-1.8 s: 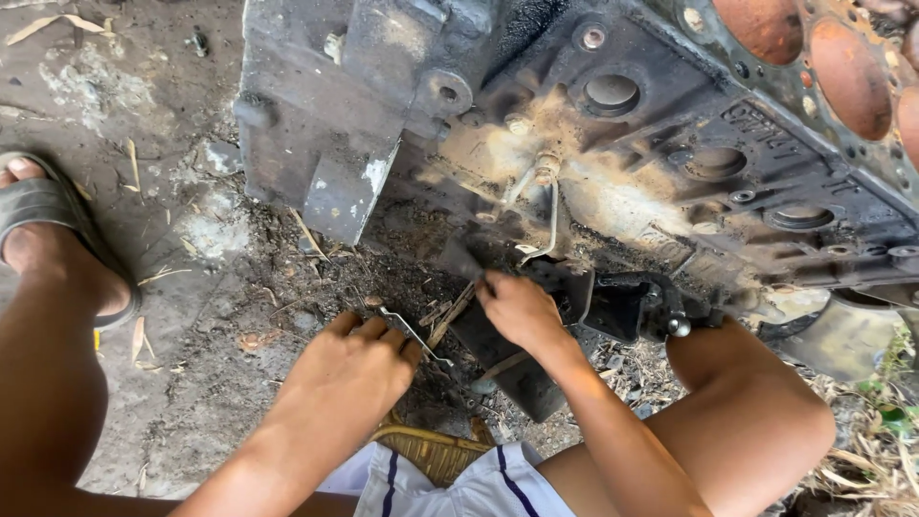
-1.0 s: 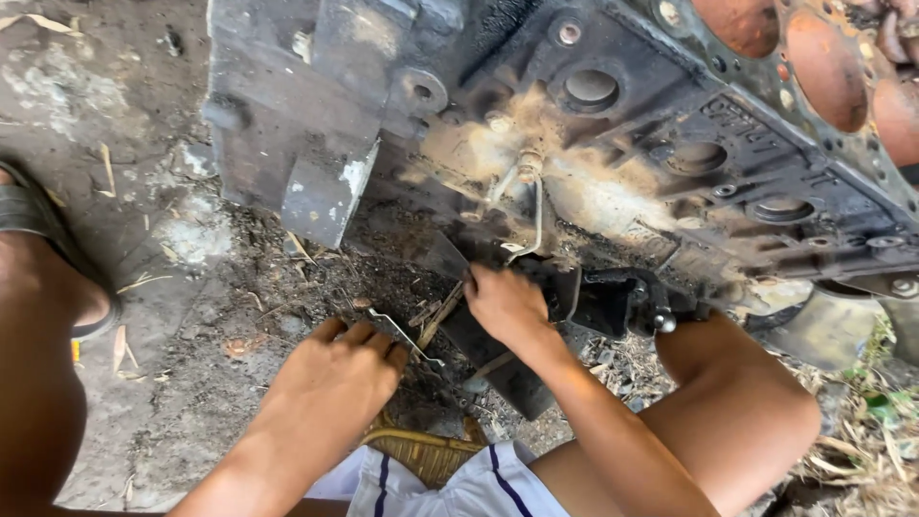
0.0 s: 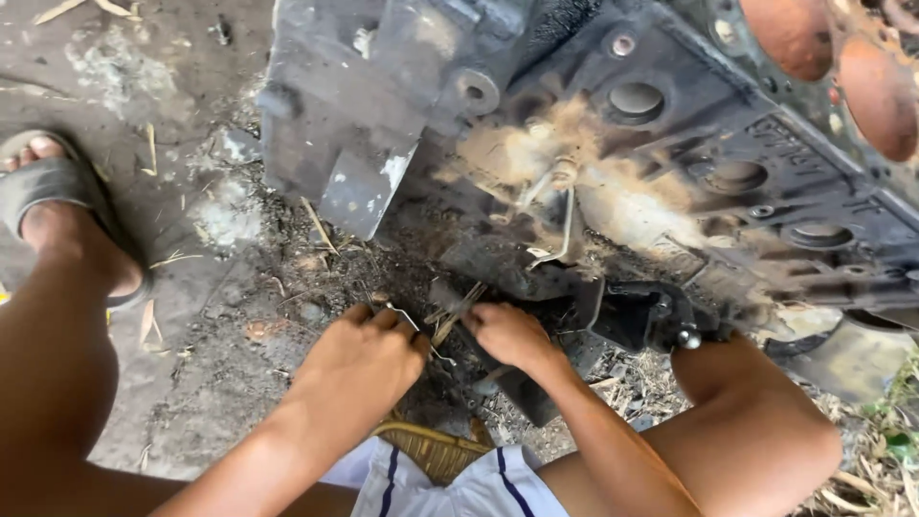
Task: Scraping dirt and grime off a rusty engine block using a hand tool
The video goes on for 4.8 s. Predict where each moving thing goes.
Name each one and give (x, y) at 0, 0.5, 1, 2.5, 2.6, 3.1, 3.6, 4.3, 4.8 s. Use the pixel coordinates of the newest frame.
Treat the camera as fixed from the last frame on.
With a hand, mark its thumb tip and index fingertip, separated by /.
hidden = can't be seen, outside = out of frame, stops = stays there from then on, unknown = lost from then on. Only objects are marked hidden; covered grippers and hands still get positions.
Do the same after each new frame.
metal scraper with wooden handle: (462, 307) (474, 283) (483, 274) (482, 272) (468, 286) (468, 280) (474, 276) (467, 288) (465, 284)
right hand: (476, 306)/(468, 304) (481, 298)/(480, 299) (489, 295)/(482, 300) (483, 293)/(475, 293) (478, 299)/(471, 297) (468, 297)/(465, 307) (471, 296)/(466, 304) (456, 315)/(448, 316) (457, 307)/(446, 313)

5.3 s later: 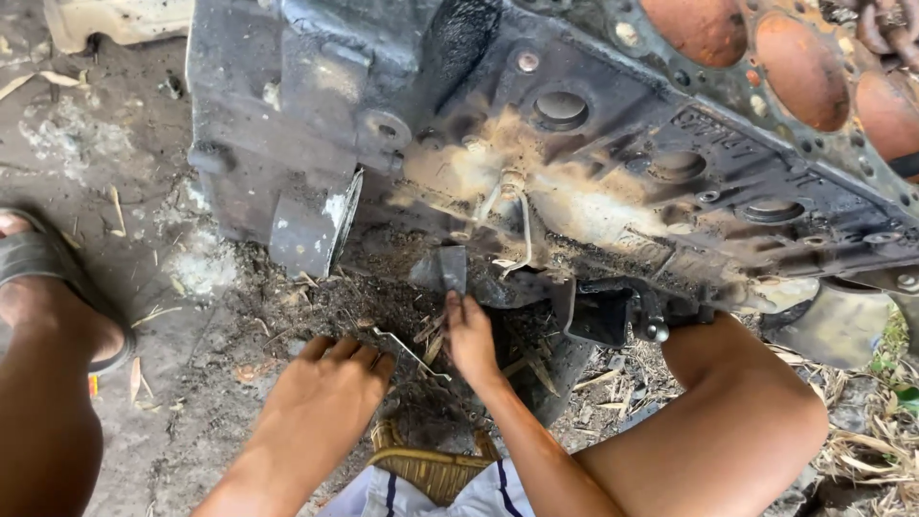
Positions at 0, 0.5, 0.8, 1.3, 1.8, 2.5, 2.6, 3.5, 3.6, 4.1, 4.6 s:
metal scraper with wooden handle: (455, 290) (435, 302) (447, 290) (443, 296) (428, 299) (436, 300) (451, 287) (447, 385) (442, 381) (433, 372) (470, 308)
left hand: (345, 396)/(372, 367) (344, 395)/(372, 366) (349, 399)/(373, 366) (346, 399)/(371, 371) (349, 395)/(371, 367) (348, 397)/(373, 364) (344, 400)/(370, 370) (409, 395)/(410, 379) (375, 382)/(401, 372) (382, 366)/(370, 338) (299, 358)/(341, 322)
right hand: (445, 305)/(436, 315) (439, 319)/(429, 313) (445, 315)/(439, 317) (444, 311)/(446, 316) (434, 314)/(436, 324) (445, 315)/(444, 315) (451, 305)/(453, 306) (459, 395)/(472, 398) (454, 398)/(461, 387) (440, 388)/(442, 370) (497, 337)/(489, 306)

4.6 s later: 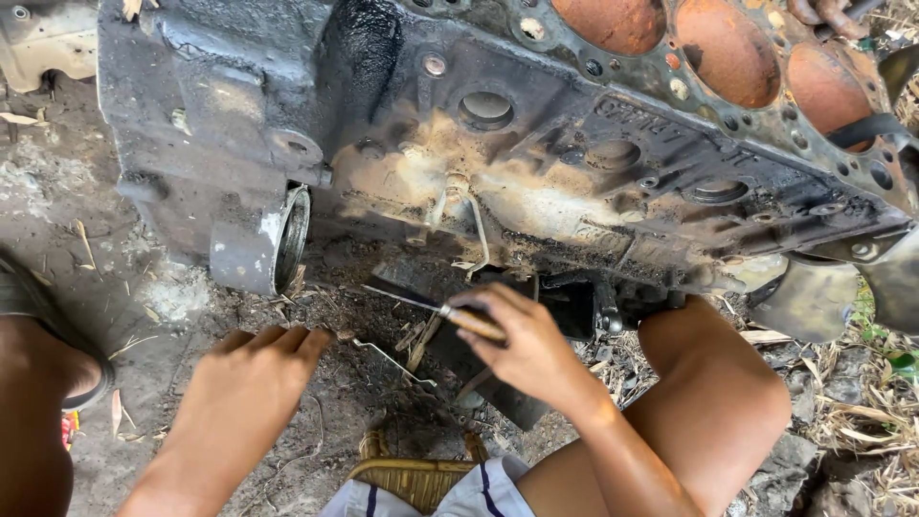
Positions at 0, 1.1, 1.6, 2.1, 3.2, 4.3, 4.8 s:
metal scraper with wooden handle: (437, 307) (490, 247) (490, 254) (498, 254) (515, 263) (502, 265) (497, 263)
left hand: (270, 370)/(310, 331) (316, 366)/(323, 339) (306, 339)/(294, 283) (302, 347)/(288, 297) stops
right hand: (467, 335)/(455, 304) (503, 267)/(531, 245) (508, 276)/(533, 252) (515, 273)/(538, 251) (533, 275)/(553, 259) (517, 279)/(536, 261) (510, 278)/(534, 256)

